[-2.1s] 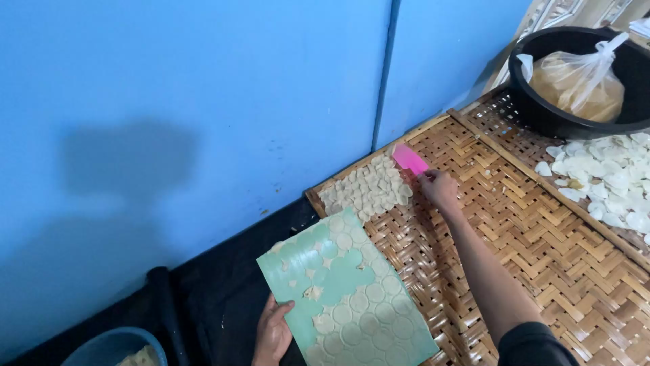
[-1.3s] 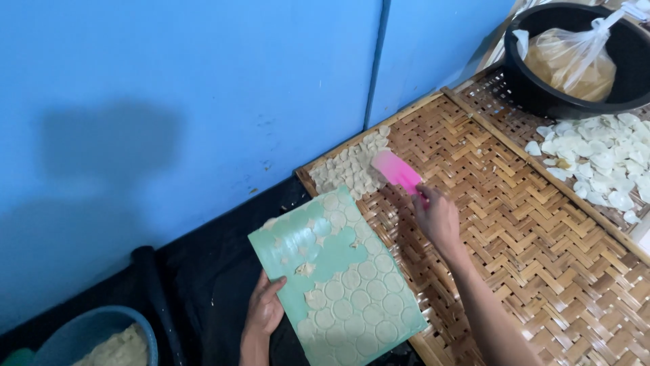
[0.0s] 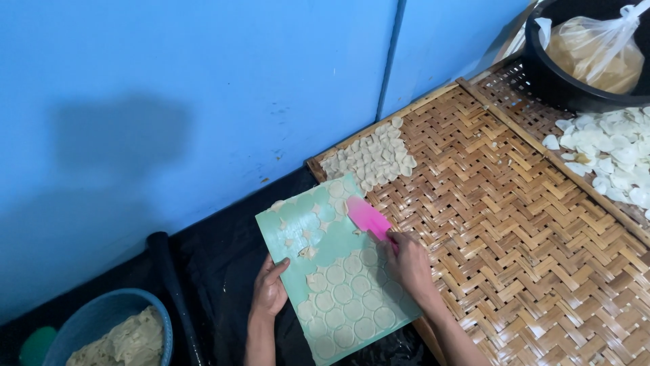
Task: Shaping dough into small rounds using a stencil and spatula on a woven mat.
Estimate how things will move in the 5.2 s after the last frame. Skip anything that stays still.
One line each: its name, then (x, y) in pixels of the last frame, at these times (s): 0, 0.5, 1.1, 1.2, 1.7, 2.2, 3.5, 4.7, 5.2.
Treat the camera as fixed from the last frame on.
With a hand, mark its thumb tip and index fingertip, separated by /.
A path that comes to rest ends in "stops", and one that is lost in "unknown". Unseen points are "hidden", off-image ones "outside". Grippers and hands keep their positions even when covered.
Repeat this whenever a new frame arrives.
pink spatula: (372, 221) (375, 211) (419, 141) (417, 139) (421, 139) (394, 217) (382, 214) (424, 145) (433, 149)
small dough round: (341, 205) (344, 192) (399, 126) (398, 124) (395, 124) hidden hidden hidden hidden
small dough round: hidden hidden hidden hidden (356, 201) (356, 201) (355, 201) (403, 132) (401, 136)
right hand: (386, 242)/(389, 234) (391, 237)/(390, 230) (426, 159)/(432, 155) (424, 156)/(429, 153) (430, 160)/(436, 156) (410, 241)/(413, 234) (395, 234)/(400, 229) (431, 160)/(434, 159) (439, 165)/(448, 165)

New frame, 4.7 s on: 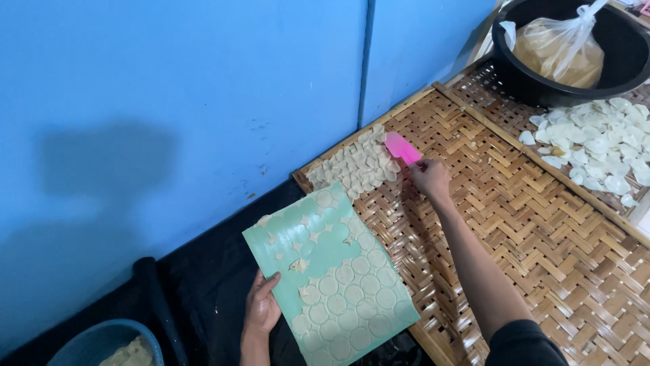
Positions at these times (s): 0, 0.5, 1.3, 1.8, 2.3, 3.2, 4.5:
pink spatula: (405, 150) (414, 155) (356, 210) (350, 211) (352, 204) (412, 161) (385, 230)
small dough round: (324, 199) (324, 199) (324, 199) (321, 198) (323, 189) (388, 149) hidden
right hand: (414, 165)/(416, 163) (420, 169)/(429, 168) (374, 231)/(376, 223) (368, 231)/(369, 224) (372, 227)/(369, 223) (420, 177)/(425, 175) (399, 247)/(408, 247)

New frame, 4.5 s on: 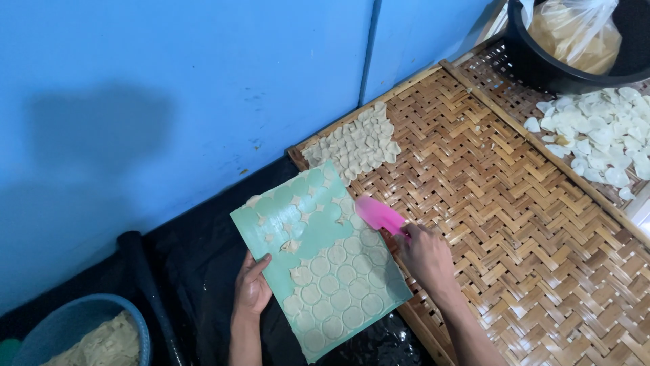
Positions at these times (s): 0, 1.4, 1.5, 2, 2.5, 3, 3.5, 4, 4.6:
pink spatula: (383, 217) (352, 224) (356, 228) (372, 215) (362, 236) (356, 238) (338, 257) (354, 235) (397, 231)
right hand: (397, 235)/(406, 235) (381, 242)/(377, 241) (381, 245)/(380, 241) (391, 238)/(396, 230) (388, 257)/(388, 244) (382, 259)/(382, 248) (368, 274)/(362, 262) (379, 259)/(377, 246) (418, 257)/(423, 249)

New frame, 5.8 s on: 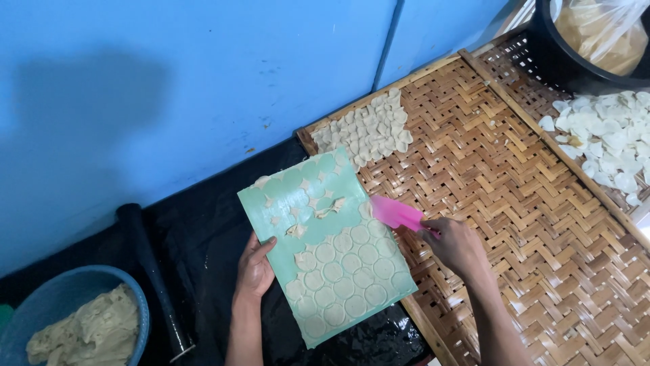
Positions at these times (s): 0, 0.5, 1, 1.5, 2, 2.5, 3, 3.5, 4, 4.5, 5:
pink spatula: (398, 215) (387, 209) (379, 207) (386, 191) (379, 214) (359, 209) (354, 224) (389, 204) (381, 209) (429, 148) (436, 134)
small dough round: (367, 209) (359, 205) (350, 202) (353, 194) (353, 194) (353, 194) (353, 194) (353, 194) (353, 196) (409, 132) (407, 134)
right hand: (418, 233)/(422, 223) (414, 229)/(410, 220) (403, 226)/(400, 218) (410, 220)/(411, 205) (408, 233)/(405, 221) (392, 233)/(384, 216) (392, 245)/(378, 233) (408, 230)/(409, 220) (405, 233)/(401, 223) (440, 176)/(443, 168) (449, 157)/(451, 147)

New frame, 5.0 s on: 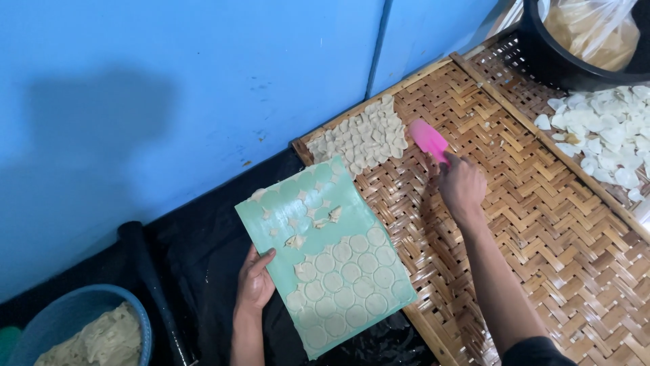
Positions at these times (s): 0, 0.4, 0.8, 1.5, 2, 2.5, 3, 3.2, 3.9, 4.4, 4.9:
green plastic sheet with cut dough: (326, 255) (333, 259) (331, 270) (309, 235) stops
pink spatula: (431, 141) (402, 191) (411, 203) (366, 210) (362, 212) (359, 214) (357, 216) (356, 216) (422, 133) (418, 114) (397, 154)
small dough round: hidden hidden hidden (324, 204) (324, 204) (324, 204) (325, 205) (324, 205) (400, 116) (395, 99) (395, 99)
left hand: (272, 251)/(272, 229) (277, 252)/(278, 231) (293, 277)/(300, 263) (298, 276)/(292, 269) (298, 276)/(295, 270) stops
right hand: (444, 164)/(446, 154) (425, 223)/(426, 209) (431, 241)/(434, 225) (388, 242)/(388, 225) (383, 243)/(382, 224) (383, 242)/(382, 227) (380, 241)/(379, 227) (381, 242)/(379, 232) (432, 158)/(434, 151) (423, 132)/(428, 129) (416, 182)/(417, 173)

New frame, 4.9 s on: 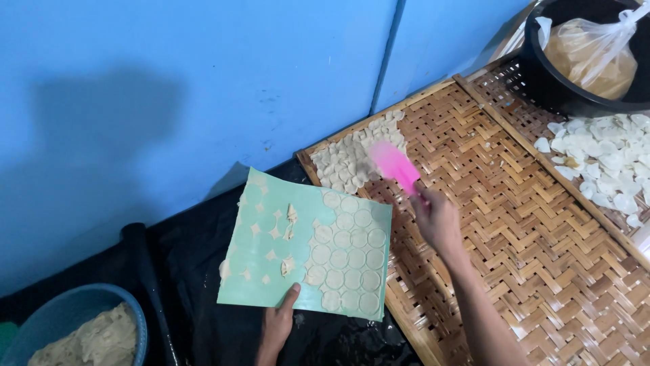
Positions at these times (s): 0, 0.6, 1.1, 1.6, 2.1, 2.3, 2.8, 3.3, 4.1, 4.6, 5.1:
pink spatula: (398, 169) (364, 214) (358, 212) (355, 214) (418, 146) (416, 135) (423, 135) (377, 205) (378, 215) (373, 215) (403, 176)
small dough round: (331, 199) (331, 199) (329, 202) (326, 201) (398, 129) (398, 118) (399, 124) hidden hidden hidden hidden
small dough round: hidden hidden hidden hidden hidden hidden (346, 204) (346, 204) (346, 204) (347, 203) (381, 157)
right hand: (417, 198)/(417, 189) (383, 241)/(382, 226) (379, 238)/(379, 228) (381, 240)/(376, 232) (426, 170)/(428, 164) (425, 155)/(428, 150) (429, 156)/(431, 147) (400, 232)/(399, 219) (398, 239)/(398, 231) (396, 242)/(395, 231) (421, 205)/(419, 196)

